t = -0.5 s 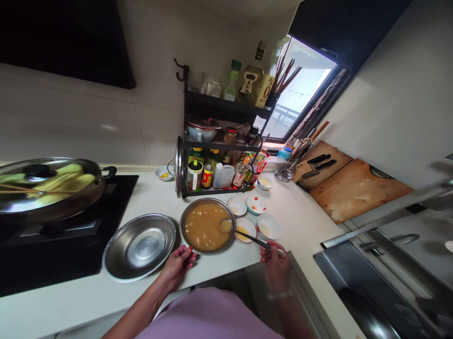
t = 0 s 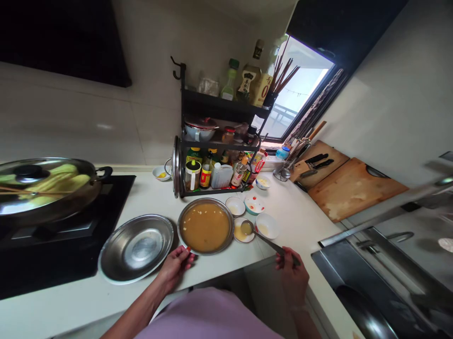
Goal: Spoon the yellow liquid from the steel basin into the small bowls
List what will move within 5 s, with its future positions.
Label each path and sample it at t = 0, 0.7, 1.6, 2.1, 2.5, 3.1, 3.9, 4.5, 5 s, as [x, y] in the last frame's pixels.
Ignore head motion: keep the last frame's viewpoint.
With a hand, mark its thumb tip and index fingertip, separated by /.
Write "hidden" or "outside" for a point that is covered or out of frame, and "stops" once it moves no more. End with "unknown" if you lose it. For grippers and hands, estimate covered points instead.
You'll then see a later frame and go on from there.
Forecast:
long-handled steel spoon: [263, 239] [234, 236] [261, 237] [239, 236] [221, 235] [238, 237] [261, 237] [210, 226] [228, 230]
right hand: [286, 250]/[282, 249] [253, 244]/[248, 242] [289, 248]/[284, 247] unknown

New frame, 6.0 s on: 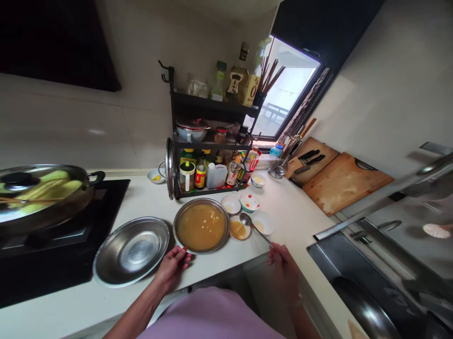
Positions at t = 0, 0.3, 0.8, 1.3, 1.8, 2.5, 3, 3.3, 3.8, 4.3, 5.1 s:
long-handled steel spoon: [258, 231] [234, 230] [228, 232] [250, 233] [252, 228] [232, 235] [246, 233] [259, 233] [232, 233] [237, 234] [260, 235]
right hand: [275, 250]/[270, 245] [255, 246]/[248, 241] [250, 235]/[248, 235] [276, 238]/[274, 239] [269, 252]/[264, 249] [255, 239]/[252, 240] [276, 240]/[272, 240] [279, 244]/[276, 242] [247, 248]/[242, 243] [260, 238]/[257, 238] [280, 246]/[277, 244]

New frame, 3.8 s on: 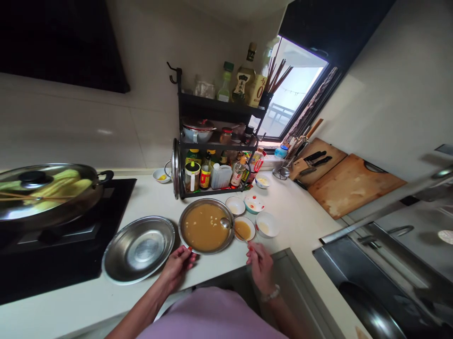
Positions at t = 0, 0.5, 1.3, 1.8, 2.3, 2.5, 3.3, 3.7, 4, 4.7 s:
long-handled steel spoon: [237, 234] [243, 236] [266, 238] [225, 237] [233, 236] [240, 235] [263, 236] [220, 227] [210, 228] [244, 233]
right hand: [253, 251]/[247, 245] [266, 240]/[263, 240] [287, 249]/[284, 247] [242, 253]/[235, 249] [258, 240]/[254, 240] [265, 240]/[262, 241] [281, 252]/[278, 248] [238, 241]/[231, 237] [226, 231]/[222, 229] [267, 237]/[265, 237]

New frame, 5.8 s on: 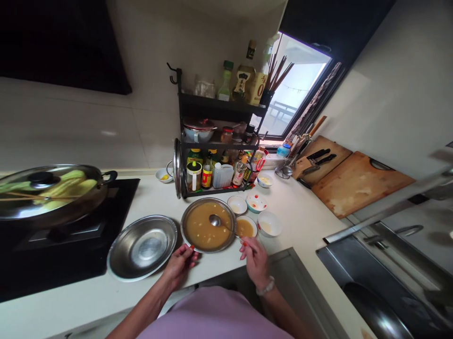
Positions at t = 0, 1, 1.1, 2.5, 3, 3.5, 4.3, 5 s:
long-handled steel spoon: [228, 229] [258, 236] [265, 236] [226, 220] [246, 228] [260, 231] [224, 223] [250, 232]
right hand: [247, 245]/[241, 241] [287, 243]/[284, 244] [294, 245]/[290, 245] [247, 222]/[245, 223] [272, 232]/[270, 233] [279, 247]/[274, 243] [246, 225]/[244, 225] [278, 237]/[275, 239]

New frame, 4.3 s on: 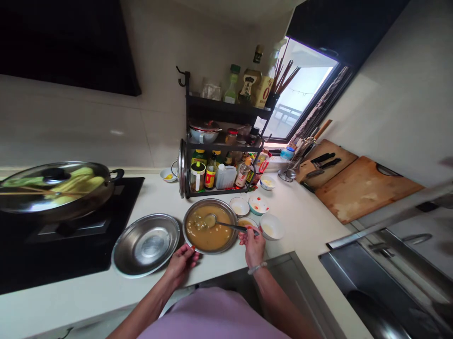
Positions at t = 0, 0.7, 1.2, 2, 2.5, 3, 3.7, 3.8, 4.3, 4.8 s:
long-handled steel spoon: [226, 224] [253, 234] [287, 237] [243, 227] [237, 230] [251, 231] [290, 239] [288, 236] [225, 225] [228, 229]
right hand: [248, 227]/[247, 227] [280, 240]/[278, 242] [314, 249]/[312, 249] [263, 242]/[257, 237] [257, 234]/[254, 234] [277, 238]/[275, 239] [310, 252]/[307, 250] [301, 254]/[299, 249] [240, 237]/[235, 233] [251, 230]/[249, 231]

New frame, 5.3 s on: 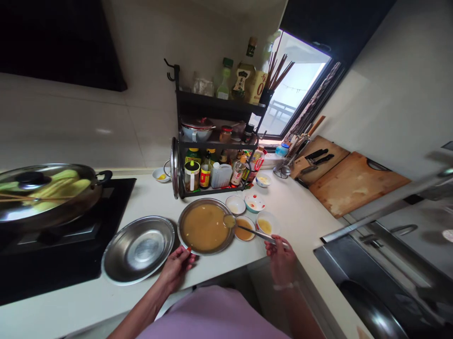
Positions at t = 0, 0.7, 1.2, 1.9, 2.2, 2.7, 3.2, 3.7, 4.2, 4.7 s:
long-handled steel spoon: [249, 230] [287, 231] [234, 222] [228, 224] [236, 229] [275, 228] [281, 227] [217, 235] [228, 233] [257, 231]
right hand: [275, 236]/[273, 237] [306, 244]/[303, 242] [251, 236]/[244, 232] [251, 226]/[249, 227] [260, 231]/[259, 232] [301, 238]/[299, 238] [290, 246]/[288, 241] [235, 245]/[229, 242] [253, 236]/[250, 236] [286, 238]/[283, 239]

